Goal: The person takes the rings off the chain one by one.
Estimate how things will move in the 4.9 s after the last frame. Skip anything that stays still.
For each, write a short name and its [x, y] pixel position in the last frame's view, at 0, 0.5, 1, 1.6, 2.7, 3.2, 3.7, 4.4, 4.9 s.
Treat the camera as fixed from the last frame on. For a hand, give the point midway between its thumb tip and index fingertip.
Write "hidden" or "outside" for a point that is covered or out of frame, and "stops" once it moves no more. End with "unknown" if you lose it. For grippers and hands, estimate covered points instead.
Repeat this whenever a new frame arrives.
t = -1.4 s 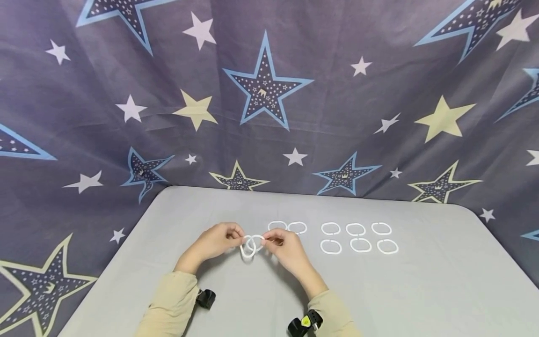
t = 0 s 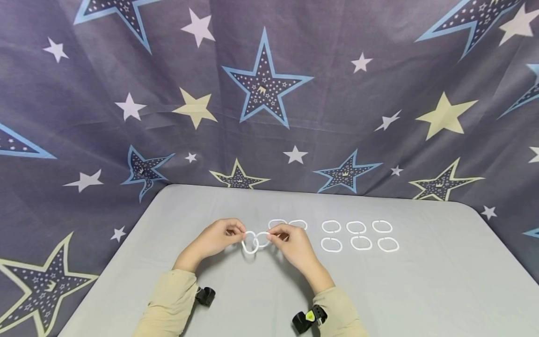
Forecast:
white plastic ring: [262, 240] [263, 239] [265, 236] [271, 235] [295, 238] [301, 238] stops
right hand: [262, 235] [264, 234] [266, 230] [272, 233] [297, 236] [304, 238] [305, 244] [303, 247] [303, 248]

